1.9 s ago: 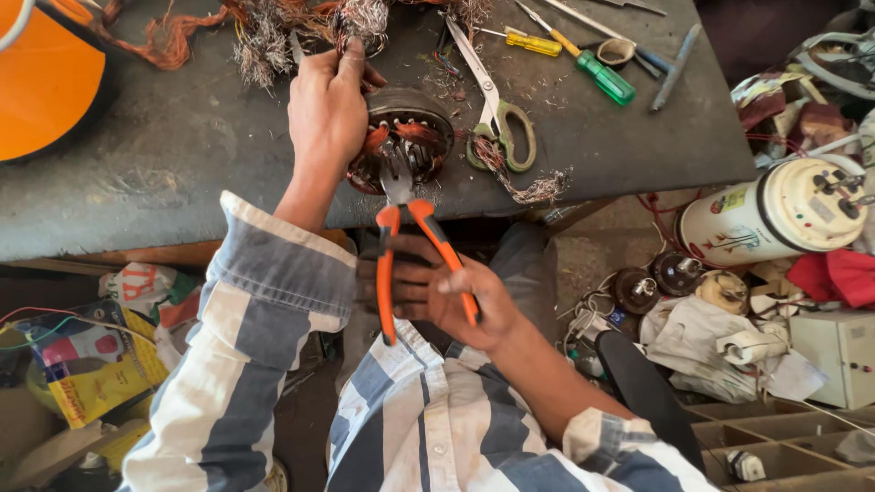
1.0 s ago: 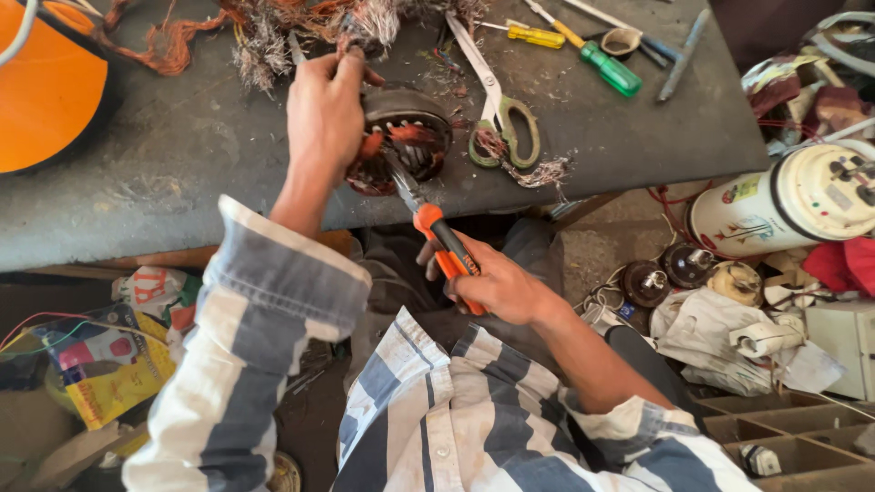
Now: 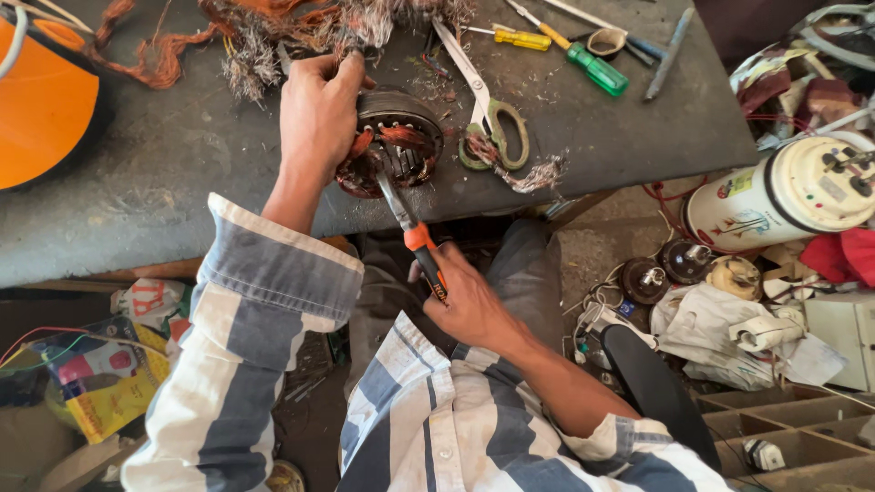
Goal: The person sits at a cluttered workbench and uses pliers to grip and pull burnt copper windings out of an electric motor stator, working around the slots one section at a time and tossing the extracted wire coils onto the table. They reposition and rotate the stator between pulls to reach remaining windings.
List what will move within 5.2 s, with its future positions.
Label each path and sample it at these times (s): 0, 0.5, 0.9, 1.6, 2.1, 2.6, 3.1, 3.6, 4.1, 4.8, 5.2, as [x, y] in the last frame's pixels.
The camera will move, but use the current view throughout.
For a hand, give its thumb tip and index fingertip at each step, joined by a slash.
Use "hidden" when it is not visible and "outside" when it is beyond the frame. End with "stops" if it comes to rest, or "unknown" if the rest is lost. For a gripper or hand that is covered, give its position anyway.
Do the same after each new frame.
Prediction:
orange-handled pliers: [417, 239] [415, 239] [417, 241] [429, 269] [411, 207] [413, 211] [421, 211] [417, 225] [414, 244] [421, 235] [415, 244]
round motor stator: [392, 142] [395, 142] [393, 140] [402, 143] [403, 144] [408, 147] [409, 145] [408, 157] [401, 144] [402, 136] [399, 134]
left hand: [355, 58]/[363, 84] [362, 56]/[363, 78] [361, 54]/[364, 77] [367, 63]/[376, 81] [370, 68]/[379, 77] [370, 70]/[371, 79] [373, 64]/[373, 64] [379, 78]/[373, 80] [367, 63]/[365, 78] [376, 60]/[379, 79] [372, 55]/[376, 79]
right hand: [429, 297]/[413, 273] [446, 309]/[405, 265] [433, 309]/[416, 286] [478, 333]/[429, 300] [466, 254]/[395, 219] [438, 278]/[415, 248] [466, 262]/[405, 225] [442, 298]/[418, 273] [417, 291]/[412, 262] [459, 293]/[422, 267] [422, 281]/[414, 260]

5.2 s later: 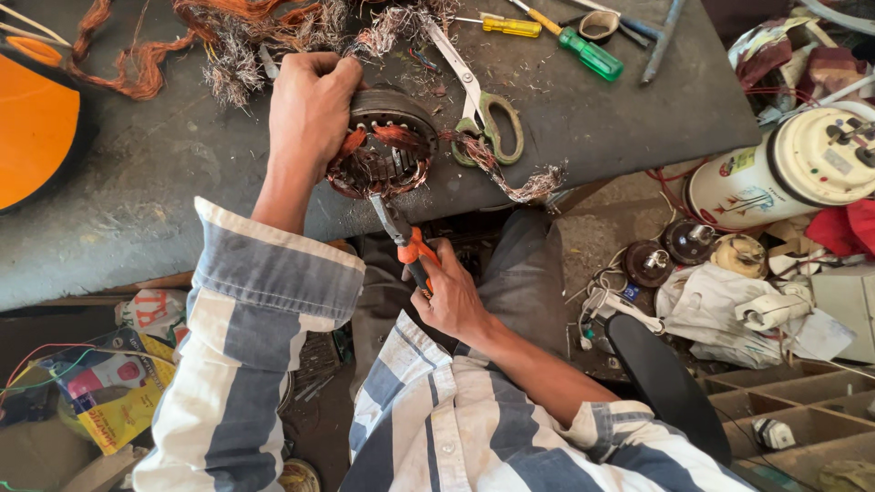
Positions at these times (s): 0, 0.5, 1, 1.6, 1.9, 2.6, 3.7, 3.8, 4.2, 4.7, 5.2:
orange-handled pliers: [412, 250] [416, 268] [414, 205] [426, 241] [426, 252] [608, 121] [560, 52] stops
round motor stator: [386, 144] [388, 140] [390, 141] [388, 138] [388, 138] [386, 137] [390, 132] [388, 140] [390, 134] [396, 130] [401, 122]
long burnt copper wire bundle: hidden hidden hidden hidden hidden [392, 188] [405, 184] [400, 175] [390, 176] [451, 194] [530, 219]
left hand: [351, 66]/[357, 88] [352, 58]/[361, 82] [353, 57]/[362, 85] [351, 53]/[356, 80] [349, 54]/[353, 78] [354, 60]/[359, 77] [373, 59]/[360, 50] [374, 57]/[371, 60] [370, 50]/[376, 45] [392, 48]/[383, 41] [429, 47]/[402, 49]
right hand: [421, 287]/[411, 267] [456, 330]/[419, 309] [476, 241]/[416, 239] [442, 301]/[432, 286] [452, 320]/[434, 299] [616, 204]/[601, 163] [407, 222]/[411, 193] [408, 216]/[407, 193] [407, 210]/[393, 178] [485, 221]/[476, 213] [521, 219]/[541, 231]

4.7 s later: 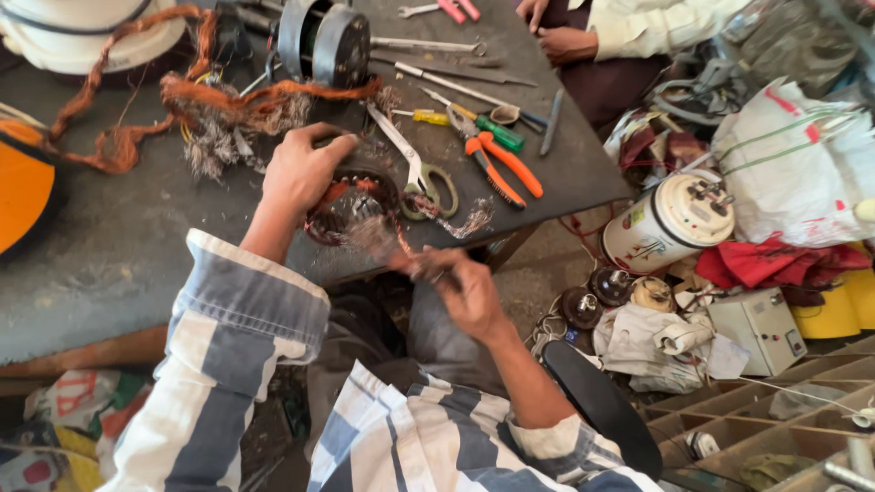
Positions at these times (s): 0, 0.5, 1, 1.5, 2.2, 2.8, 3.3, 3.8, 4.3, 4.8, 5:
round motor stator: [353, 205] [358, 198] [383, 195] [391, 197] [394, 200] [399, 195] [398, 195] [399, 192] stops
long burnt copper wire bundle: [403, 257] [472, 276] [482, 277] [493, 243] [496, 251] hidden hidden hidden [411, 258] [417, 221] [430, 228]
left hand: [351, 141]/[341, 135] [381, 141]/[357, 141] [420, 142]/[376, 137] [423, 144]/[382, 139] stops
right hand: [434, 278]/[426, 271] [464, 276]/[482, 285] [477, 277]/[492, 276] [476, 240]/[494, 249] [413, 254]/[398, 232] [418, 230]/[415, 222] [405, 221]/[412, 208] [401, 216]/[415, 201] [401, 203]/[408, 200] [402, 222]/[408, 195] [425, 237]/[432, 206]

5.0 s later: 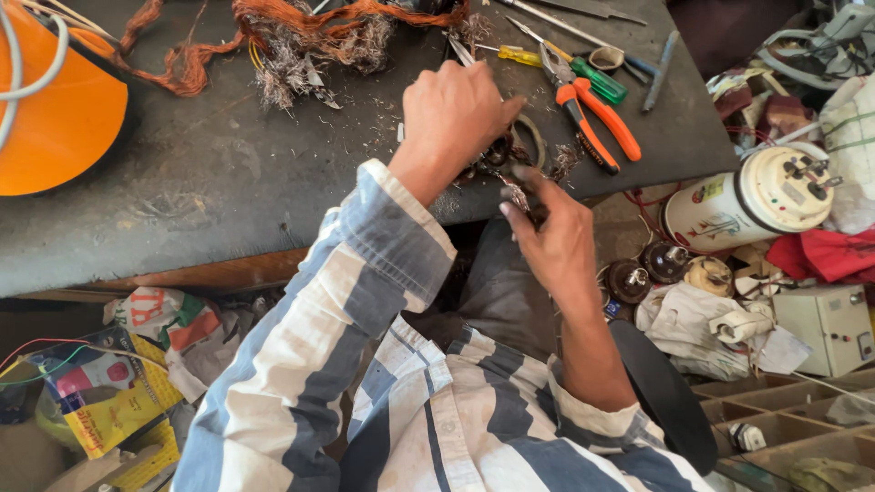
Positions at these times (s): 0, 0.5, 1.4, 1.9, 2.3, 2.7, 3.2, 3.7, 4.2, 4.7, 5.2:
orange-handled pliers: [576, 93] [576, 93] [576, 93] [576, 93] [576, 93] [576, 93] [576, 93] [576, 93] [576, 93] [572, 91] [524, 230]
round motor stator: [483, 148] [473, 152] [455, 150] [460, 153] [471, 170] [476, 158] [457, 174] [426, 165] [430, 143] [425, 150] [431, 152]
green-handled scissors: [506, 115] [506, 115] [506, 115] [504, 108] [514, 86] stops
short burnt copper wire bundle: [559, 164] [559, 164] [559, 164] [515, 231] [495, 260] [455, 254] [448, 245] [441, 237] [434, 231] [426, 233] [426, 233]
long burnt copper wire bundle: [520, 202] [512, 261] [493, 265] [436, 288] [411, 285] [403, 269] [363, 232] [325, 196] [288, 162] stops
left hand: [522, 103]/[474, 87] [515, 107]/[467, 98] [491, 96]/[469, 86] [501, 123]/[513, 74] [511, 168]/[579, 101] [503, 141]/[433, 31] [458, 192]/[426, 113] [393, 158]/[409, 119] [422, 141]/[427, 72] [411, 146]/[416, 85] [417, 158]/[422, 89]
right hand: [509, 210]/[520, 174] [506, 220]/[491, 243] [526, 256]/[534, 212] [517, 175]/[516, 147] [523, 194]/[522, 146] [472, 217]/[492, 186] [426, 236]/[463, 197] [461, 180]/[497, 117] [461, 161]/[484, 104] [580, 131]/[597, 113] [556, 303]/[529, 269]

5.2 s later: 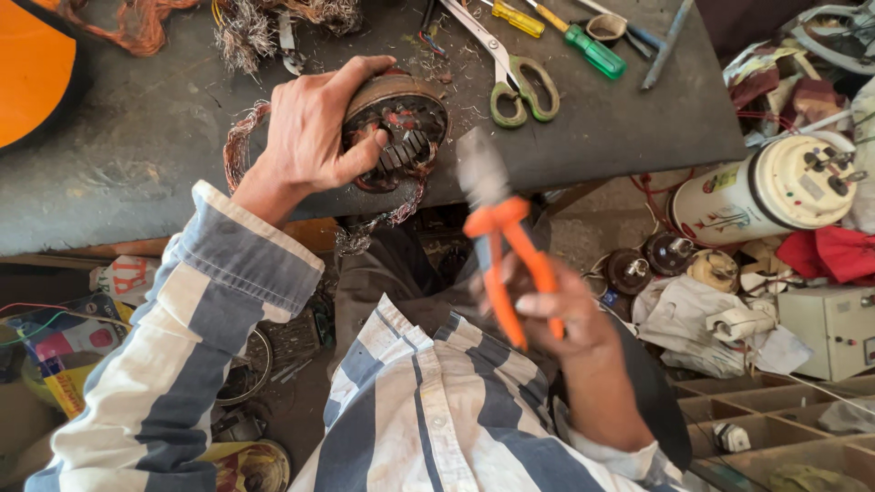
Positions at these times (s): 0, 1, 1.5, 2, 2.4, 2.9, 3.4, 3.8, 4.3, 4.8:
orange-handled pliers: [498, 221] [426, 204] [433, 212] [435, 212] [431, 219] [438, 228] [450, 198] [441, 193] stops
round motor stator: [395, 131] [405, 132] [404, 115] [409, 122] [411, 121] [416, 122] [415, 126] [418, 126] stops
left hand: [378, 137]/[385, 58] [385, 140]/[399, 61] [388, 104]/[395, 49] [394, 124]/[406, 59] [400, 125]/[405, 59] [408, 120]/[415, 57] [404, 133]/[411, 61] [406, 137]/[416, 58] stops
right hand: [527, 303]/[501, 264] [463, 274]/[442, 247] [457, 282]/[446, 242] [493, 282]/[452, 253] [451, 302]/[431, 278] [461, 299]/[446, 266] [519, 254]/[448, 233] [505, 241]/[430, 223] [496, 251]/[424, 225] [486, 257]/[435, 225]

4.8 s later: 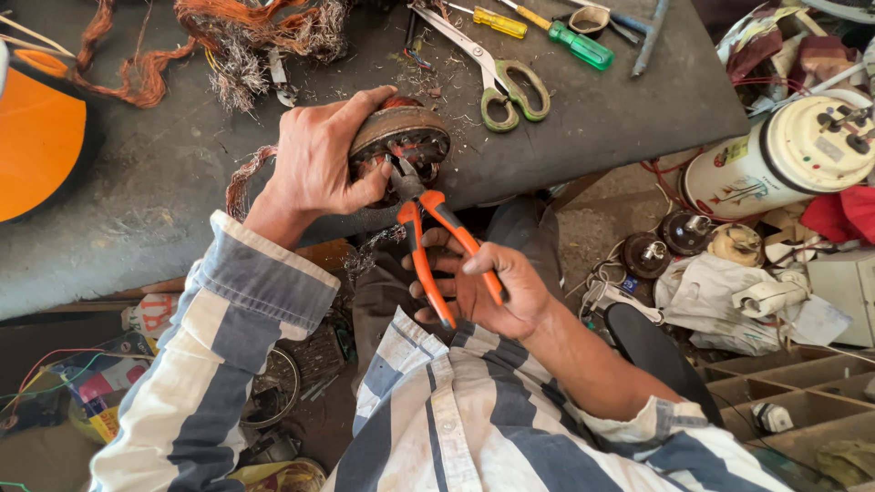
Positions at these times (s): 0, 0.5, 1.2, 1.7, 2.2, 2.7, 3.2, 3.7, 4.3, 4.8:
orange-handled pliers: [422, 210] [425, 217] [438, 232] [431, 233] [431, 238] [465, 273] [454, 212] [439, 215] [441, 226] [454, 221]
left hand: [386, 165]/[389, 88] [386, 169]/[388, 95] [392, 144]/[394, 82] [389, 150]/[391, 85] [389, 147]/[390, 88] [392, 160]/[391, 92] [393, 170]/[390, 95] [395, 172]/[393, 97] [398, 167]/[401, 98] [398, 172]/[407, 99]
right hand: [473, 265]/[423, 239] [464, 295]/[436, 265] [471, 305]/[440, 271] [451, 307]/[437, 287] [442, 281]/[439, 256] [531, 337]/[473, 305] [522, 237]/[448, 238] [486, 270]/[435, 244] [487, 289]/[442, 261] [520, 265]/[450, 261]

